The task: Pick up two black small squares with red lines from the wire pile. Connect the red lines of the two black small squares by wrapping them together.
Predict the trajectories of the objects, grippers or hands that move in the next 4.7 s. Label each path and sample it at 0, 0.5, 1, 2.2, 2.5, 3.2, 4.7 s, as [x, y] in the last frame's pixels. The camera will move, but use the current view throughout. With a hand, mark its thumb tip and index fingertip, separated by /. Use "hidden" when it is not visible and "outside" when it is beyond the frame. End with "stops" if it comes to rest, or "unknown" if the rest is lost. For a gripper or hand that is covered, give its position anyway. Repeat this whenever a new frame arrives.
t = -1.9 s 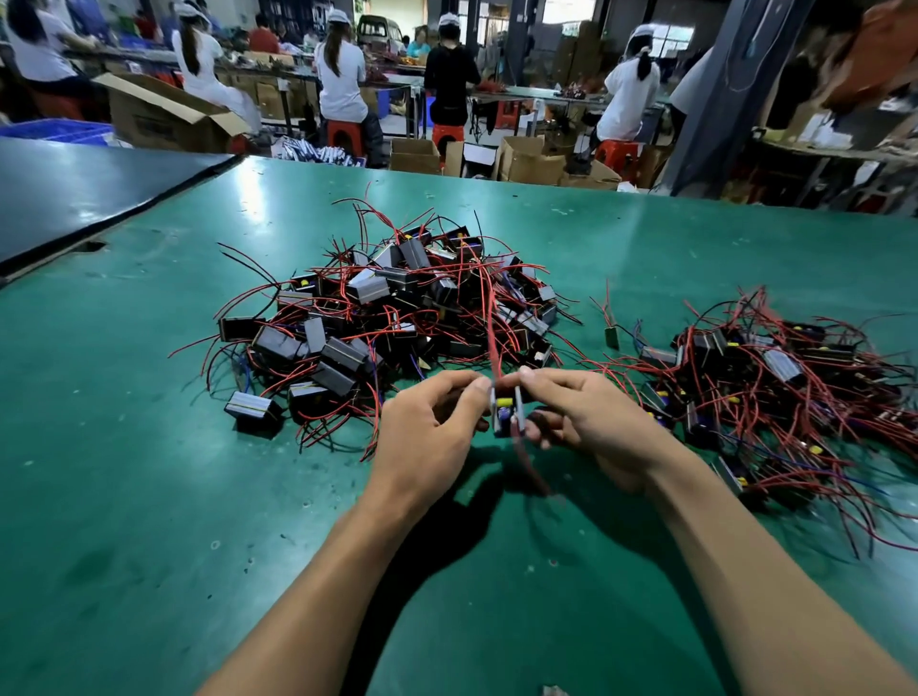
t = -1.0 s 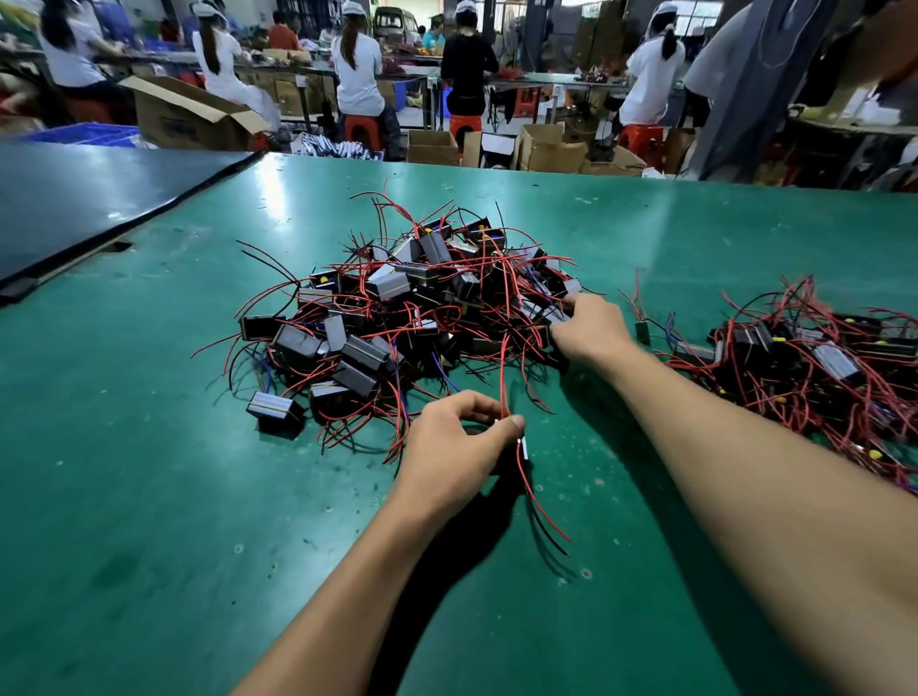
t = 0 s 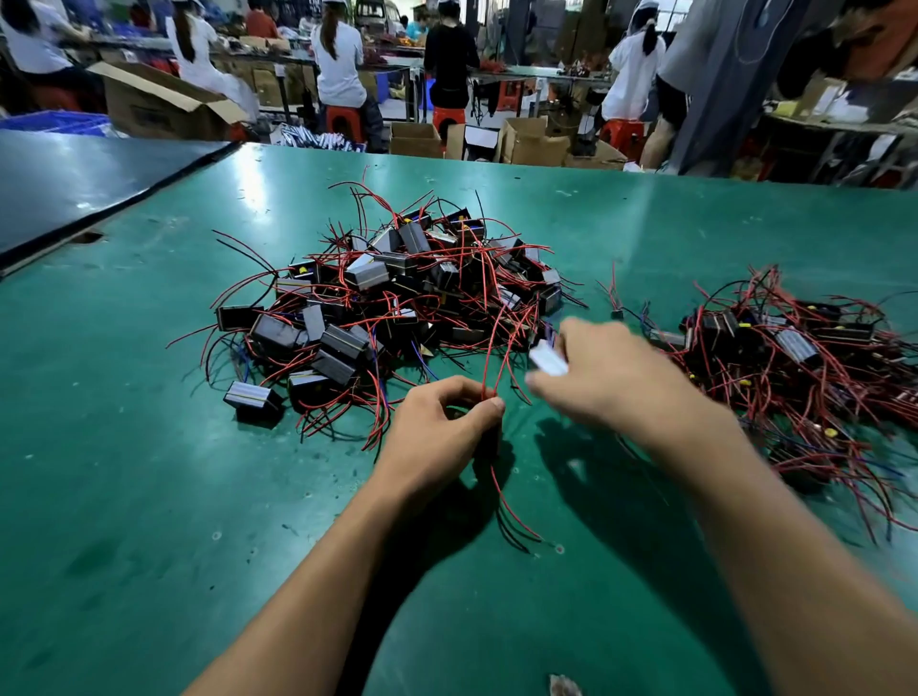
small black box with red wires: [488, 439] [475, 439] [473, 451] [474, 442] [472, 435] [478, 406] hidden
small black box with red wires: [548, 360] [539, 425] [526, 443] [566, 439] [592, 438] [643, 405] hidden
left hand: [496, 401]/[497, 411] [481, 396]/[490, 385] [490, 424]/[492, 394] [465, 442]/[486, 433] [494, 444]/[493, 426] [481, 381]/[473, 386] [493, 394]/[502, 379]
right hand: [529, 370]/[566, 364] [524, 426]/[562, 447] [517, 439]/[523, 423] [552, 458]/[524, 456] [552, 458]/[571, 456] [589, 364]/[599, 380] [580, 373]/[580, 369]

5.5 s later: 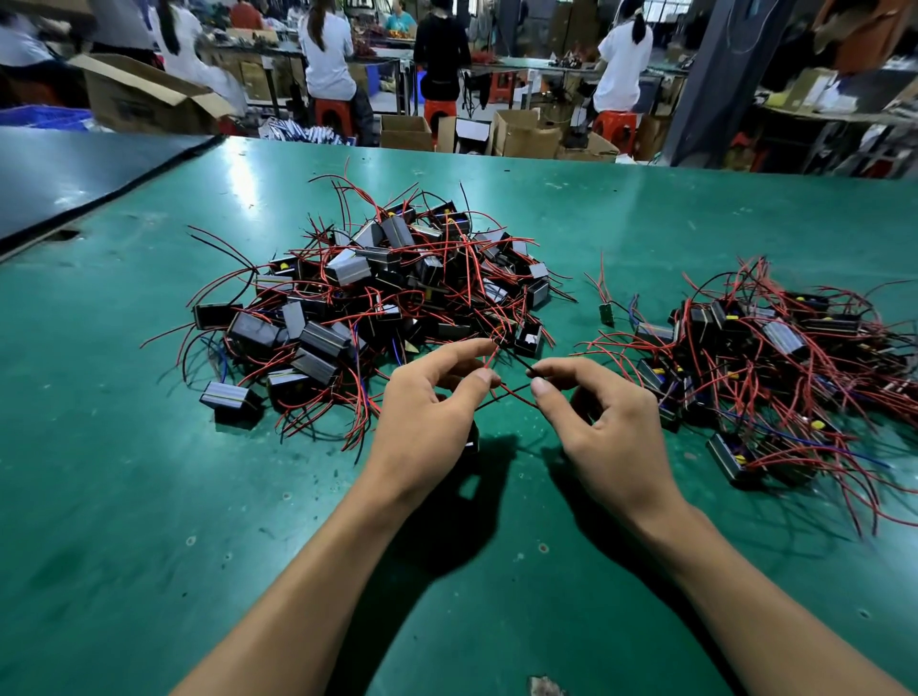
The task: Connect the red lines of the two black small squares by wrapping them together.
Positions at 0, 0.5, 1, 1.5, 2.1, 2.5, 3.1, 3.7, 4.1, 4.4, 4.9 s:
small black box with red wires: [585, 406] [577, 408] hidden hidden [573, 410] [565, 420] [565, 421] hidden hidden hidden hidden
left hand: [488, 369]/[502, 340] [490, 354]/[496, 365] [493, 361]/[492, 377] [487, 366]/[484, 377] [486, 367]/[494, 359] [496, 372]/[499, 367] [499, 372]/[500, 371] [509, 396]/[512, 390] [518, 391]/[524, 386] [521, 395]/[526, 391] [516, 404]/[522, 399]
right hand: [536, 384]/[533, 374] [534, 390]/[528, 378] [544, 383]/[538, 377] [522, 394]/[521, 389] [531, 384]/[530, 385] [517, 396]/[517, 394] [515, 397]/[517, 400] [518, 383]/[523, 393] [524, 372]/[523, 390] [522, 378]/[533, 409] [526, 409]/[517, 390]

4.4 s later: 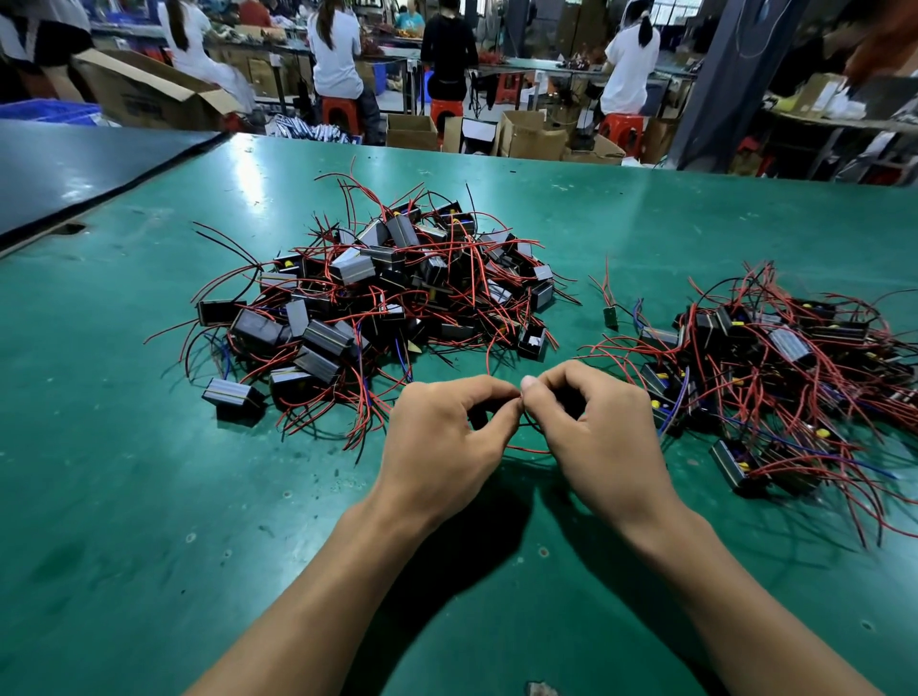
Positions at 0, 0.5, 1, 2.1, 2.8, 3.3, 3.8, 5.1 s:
small black box with red wires: hidden hidden hidden hidden [467, 452] [455, 468] hidden [454, 475]
left hand: [524, 399]/[528, 394] [518, 408]/[525, 402] [524, 410]/[524, 410] [519, 405]/[522, 399] [471, 387]/[491, 384] [502, 434]/[503, 417] [499, 432]/[508, 423] [518, 397]/[518, 384]
right hand: [525, 382]/[535, 413] [528, 413]/[519, 394] [524, 407]/[534, 423] [522, 401]/[530, 415] [572, 389]/[557, 389] [540, 434]/[534, 431] [547, 418]/[542, 435] [530, 406]/[529, 420]

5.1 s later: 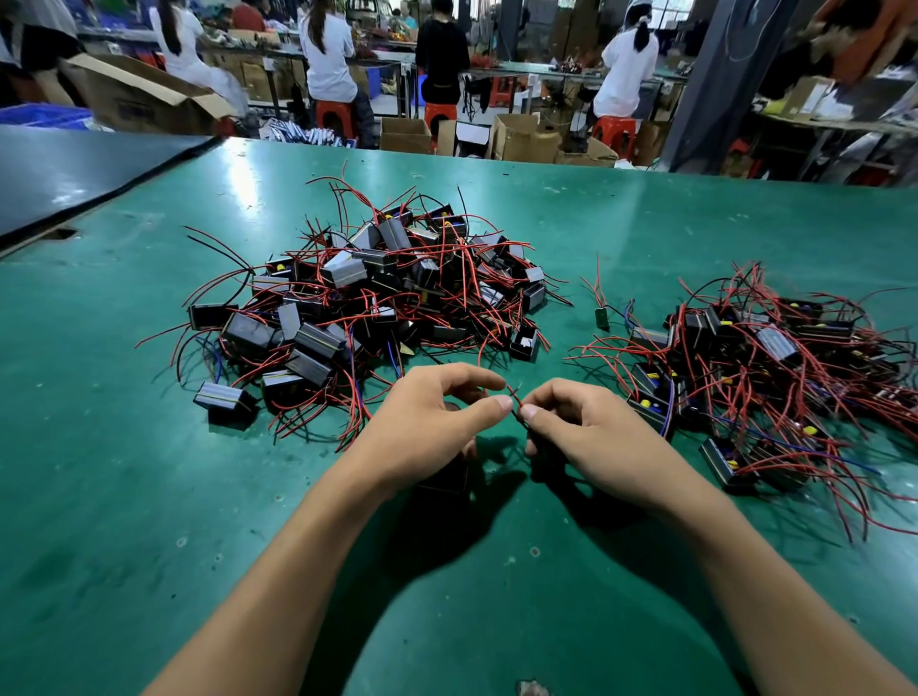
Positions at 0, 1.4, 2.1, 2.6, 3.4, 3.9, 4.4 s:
left hand: [509, 398]/[510, 385] [488, 389]/[493, 377] [492, 400]/[480, 383] [493, 412]/[489, 392] [484, 404]/[477, 378] [483, 390]/[487, 382] [483, 384]/[496, 378]
right hand: [521, 407]/[520, 420] [520, 406]/[512, 411] [511, 424]/[500, 433] [516, 423]/[502, 430] [515, 418]/[502, 423] [526, 410]/[514, 411] [519, 400]/[517, 406]

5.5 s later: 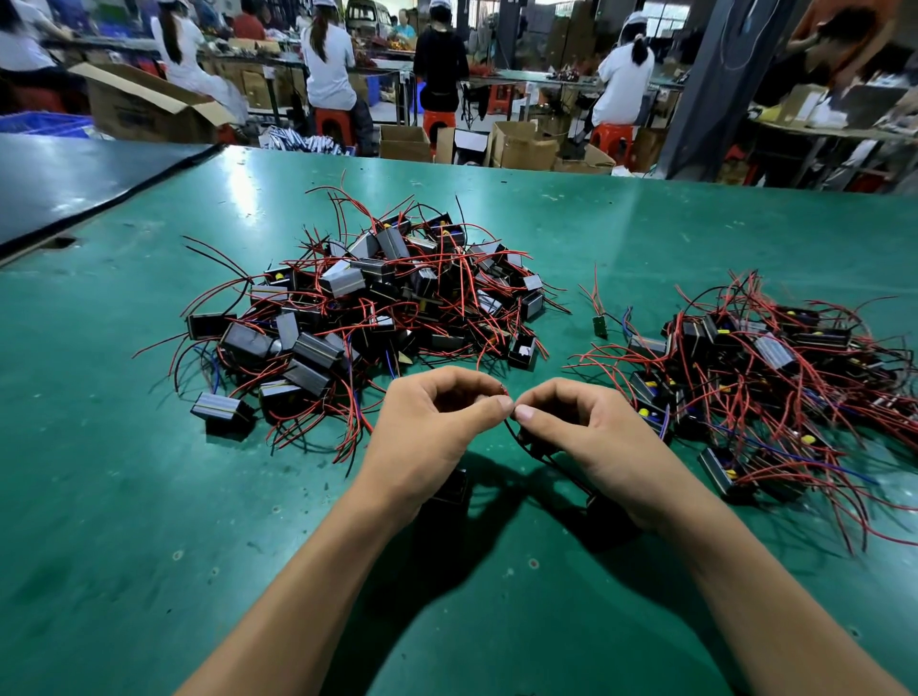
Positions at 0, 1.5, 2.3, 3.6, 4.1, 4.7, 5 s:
small black box with red wires: [608, 512] [609, 516] hidden hidden [622, 523] [635, 524] [624, 524]
left hand: [512, 403]/[503, 394] [510, 402]/[493, 397] [520, 417]/[504, 399] [520, 412]/[525, 409] [521, 420]/[525, 407] [518, 424]/[522, 416] [523, 421]/[522, 408]

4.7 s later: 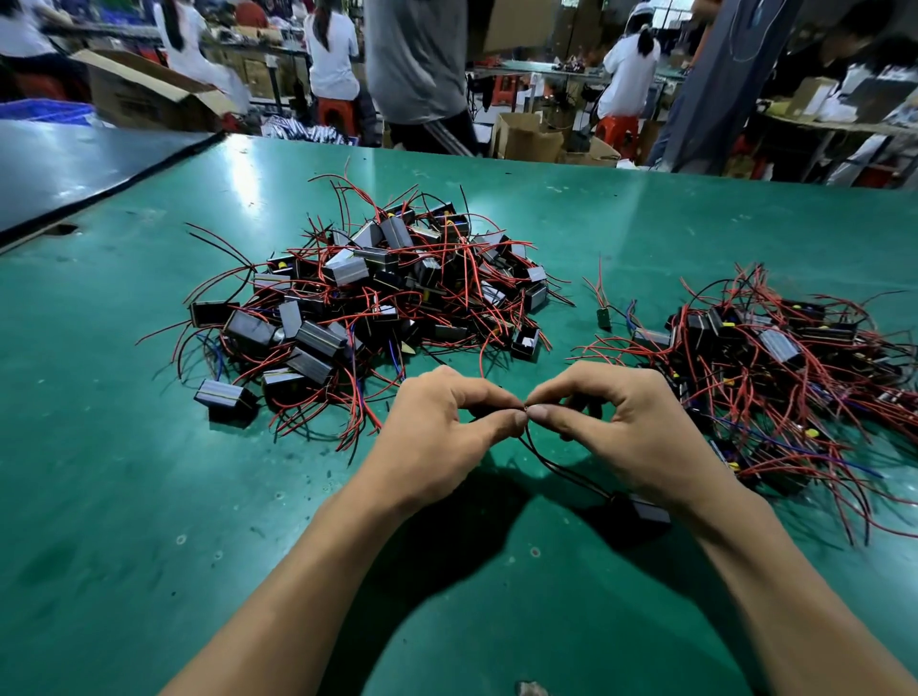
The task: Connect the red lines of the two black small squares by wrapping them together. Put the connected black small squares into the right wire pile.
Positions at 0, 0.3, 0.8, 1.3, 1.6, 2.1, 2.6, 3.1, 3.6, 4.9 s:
small black box with red wires: hidden hidden hidden hidden hidden hidden hidden [466, 472] [469, 469] [631, 434]
left hand: [524, 415]/[528, 407] [529, 412]/[528, 398] [526, 416]/[528, 410] [525, 410]/[528, 395] [525, 416]/[529, 398] [528, 410]/[529, 394] [526, 406]/[523, 378] [470, 393]/[473, 405] [473, 399]/[478, 409] [465, 392]/[466, 393]
right hand: [529, 413]/[529, 406] [526, 405]/[532, 418] [530, 408]/[543, 420] [532, 405]/[530, 398] [533, 408]/[529, 404] [528, 404]/[537, 418] [537, 398]/[546, 414] [523, 395]/[528, 389] [529, 413]/[519, 421] [745, 319]/[799, 303]

